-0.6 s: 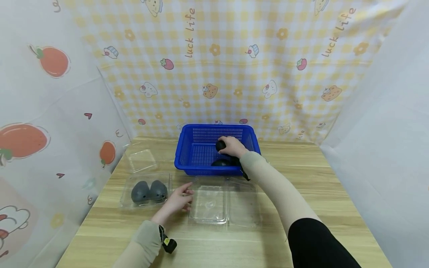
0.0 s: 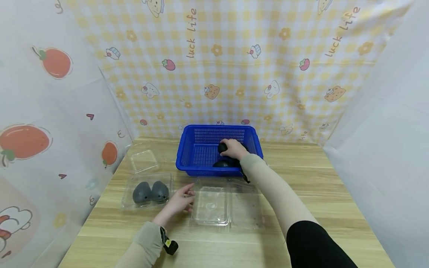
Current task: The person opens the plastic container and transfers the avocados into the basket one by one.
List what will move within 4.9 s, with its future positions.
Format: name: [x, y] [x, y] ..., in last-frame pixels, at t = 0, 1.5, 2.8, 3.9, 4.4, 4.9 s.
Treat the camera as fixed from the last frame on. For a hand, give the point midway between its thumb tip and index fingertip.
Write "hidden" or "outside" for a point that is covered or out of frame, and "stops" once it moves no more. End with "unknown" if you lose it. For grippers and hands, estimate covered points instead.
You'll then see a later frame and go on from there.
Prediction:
empty clear plastic clamshell container: [228, 205] [228, 205] [228, 205] [233, 206] [247, 206] [263, 206]
left hand: [190, 193] [191, 193] [192, 193] [191, 193] [162, 187] [147, 189]
right hand: [218, 148] [218, 152] [224, 162] [229, 191] [241, 190] [258, 191]

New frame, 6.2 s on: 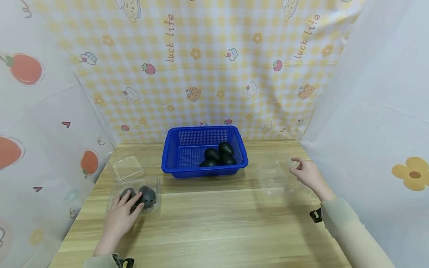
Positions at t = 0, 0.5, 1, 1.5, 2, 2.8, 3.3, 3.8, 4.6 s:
empty clear plastic clamshell container: [290, 176] [287, 163] [282, 159] [281, 160] stops
right hand: [290, 164] [289, 152] [284, 151] [284, 153] [282, 155] [278, 152] [259, 156] [225, 170] [175, 198]

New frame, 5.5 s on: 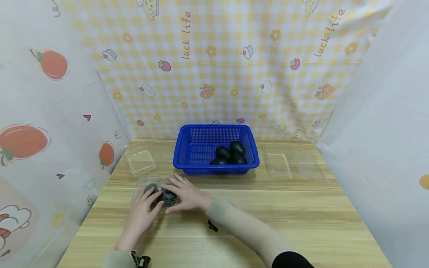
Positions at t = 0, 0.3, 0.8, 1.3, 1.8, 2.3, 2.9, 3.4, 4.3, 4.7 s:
clear plastic clamshell container with two avocados: [158, 194] [159, 194] [160, 194] [164, 194] [172, 194] [177, 194] [183, 194] [189, 193] [199, 193] [203, 192]

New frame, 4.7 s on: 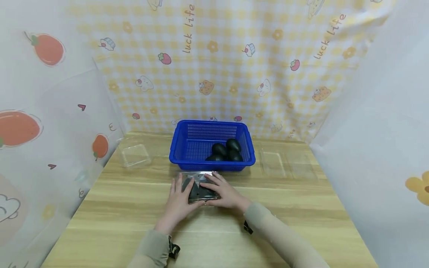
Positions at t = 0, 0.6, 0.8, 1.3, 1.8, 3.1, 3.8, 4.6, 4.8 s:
clear plastic clamshell container with two avocados: [200, 188] [209, 189] [211, 189] stops
left hand: [196, 191] [205, 192] [207, 192] [208, 190] [188, 182] [193, 195] stops

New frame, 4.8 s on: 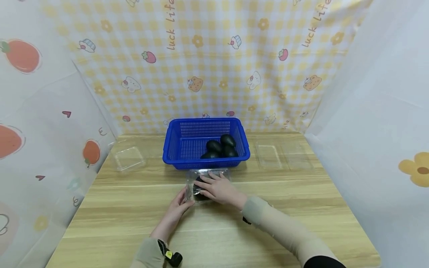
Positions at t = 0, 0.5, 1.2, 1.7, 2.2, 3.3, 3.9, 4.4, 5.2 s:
left hand: [188, 194] [188, 194] [187, 195] [185, 195] [182, 195] [178, 193] [178, 190] [179, 187] [176, 178]
right hand: [194, 188] [195, 183] [193, 182] [193, 177] [196, 171] [204, 167] [211, 166] [218, 167] [233, 175]

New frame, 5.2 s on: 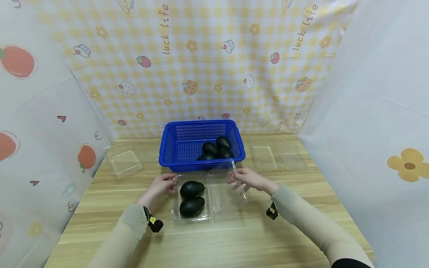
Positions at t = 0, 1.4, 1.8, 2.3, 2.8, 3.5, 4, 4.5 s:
left hand: [173, 180] [173, 176] [172, 177] [170, 184] [171, 189] stops
right hand: [228, 175] [234, 191] [236, 189] [237, 188] [236, 188] [231, 183] [207, 188] [192, 200]

